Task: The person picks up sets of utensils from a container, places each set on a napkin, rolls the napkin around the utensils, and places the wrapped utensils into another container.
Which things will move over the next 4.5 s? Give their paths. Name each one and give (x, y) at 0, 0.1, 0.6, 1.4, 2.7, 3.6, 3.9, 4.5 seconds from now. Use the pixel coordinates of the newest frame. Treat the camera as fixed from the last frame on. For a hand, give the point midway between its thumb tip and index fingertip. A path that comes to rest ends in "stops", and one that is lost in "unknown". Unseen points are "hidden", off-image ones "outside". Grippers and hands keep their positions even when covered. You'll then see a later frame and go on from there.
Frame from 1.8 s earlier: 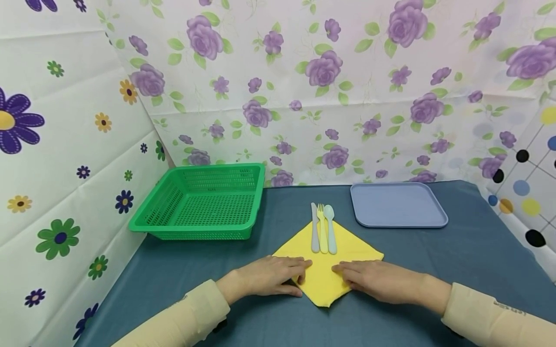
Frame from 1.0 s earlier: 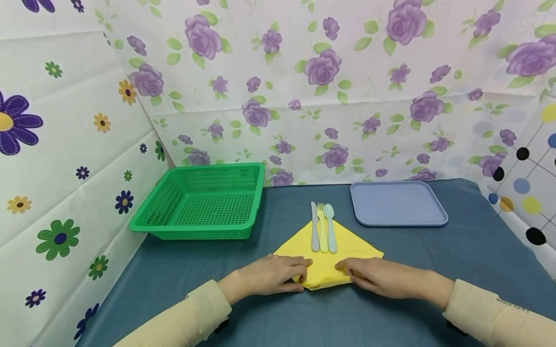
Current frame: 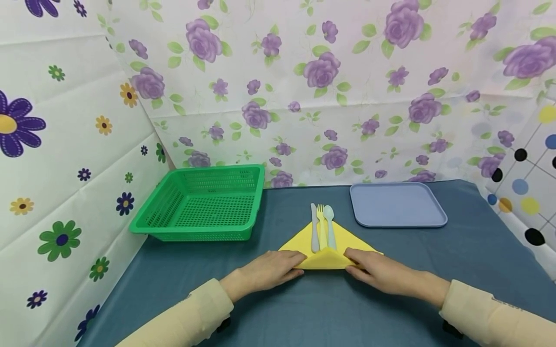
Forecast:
yellow napkin: (328, 252) (328, 251) (328, 247) (327, 240) stops
left hand: (301, 269) (299, 268) (297, 261) (296, 245) (304, 227) (318, 246) (316, 244) (321, 251)
right hand: (342, 268) (342, 269) (346, 262) (343, 242) (338, 230) stops

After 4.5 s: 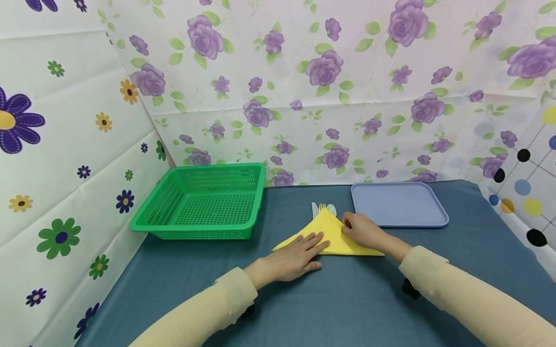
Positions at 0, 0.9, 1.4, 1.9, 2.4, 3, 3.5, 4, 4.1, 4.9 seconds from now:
right hand: (338, 227) (338, 231) (335, 229) (332, 226) (332, 225) (329, 229) stops

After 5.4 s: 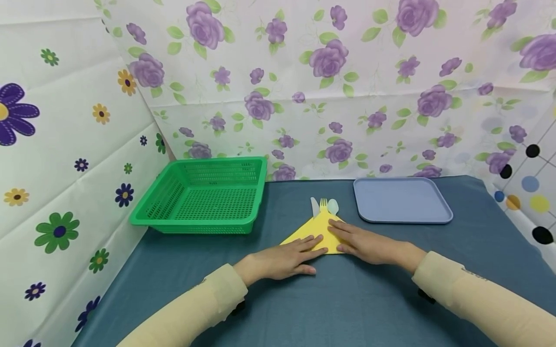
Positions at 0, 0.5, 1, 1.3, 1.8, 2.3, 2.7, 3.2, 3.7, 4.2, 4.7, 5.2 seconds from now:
left hand: (318, 258) (316, 247) (321, 246) (318, 246) (316, 242) unknown

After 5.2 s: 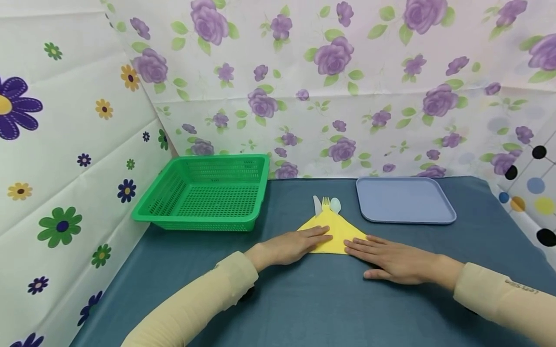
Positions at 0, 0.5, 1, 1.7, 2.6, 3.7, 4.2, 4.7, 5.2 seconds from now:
yellow napkin: (333, 234) (334, 235) (336, 234) (334, 233) (333, 235) (338, 237) (343, 238) stops
left hand: (321, 240) (321, 240) (323, 242) (325, 241) (324, 232) (330, 239) stops
right hand: (350, 260) (372, 262) (347, 231) (331, 218) (331, 230) (349, 239) (355, 238) (358, 234) (363, 240)

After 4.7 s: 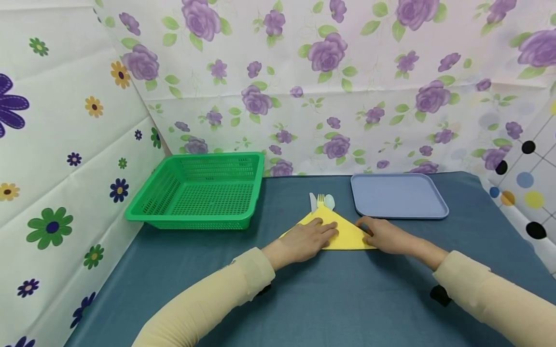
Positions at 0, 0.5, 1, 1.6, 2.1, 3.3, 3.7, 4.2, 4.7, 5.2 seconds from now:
yellow napkin: (340, 234) (340, 233) (339, 233) (339, 232) (339, 232) (332, 233) (331, 232) (325, 232) (323, 231) (319, 232)
left hand: (330, 236) (329, 235) (328, 237) (329, 237) (329, 236) (326, 233) (325, 234) (320, 224) (317, 224) (317, 219)
right hand: (353, 231) (357, 236) (355, 235) (353, 230) (350, 231) (333, 231) (333, 232) (331, 236) (329, 234) (326, 234)

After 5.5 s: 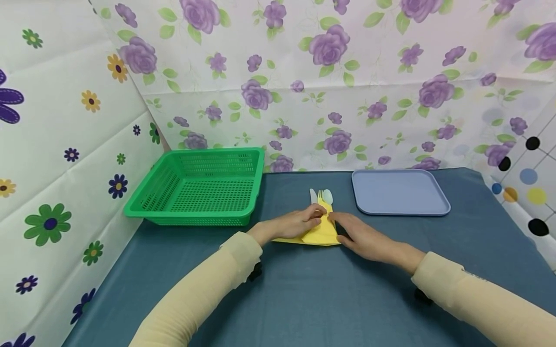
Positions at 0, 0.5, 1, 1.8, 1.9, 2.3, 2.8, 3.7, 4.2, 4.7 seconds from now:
left hand: (320, 216) (320, 234) (312, 240) (310, 237) (310, 236) (316, 238) (315, 237) (315, 238) (314, 239) (310, 226)

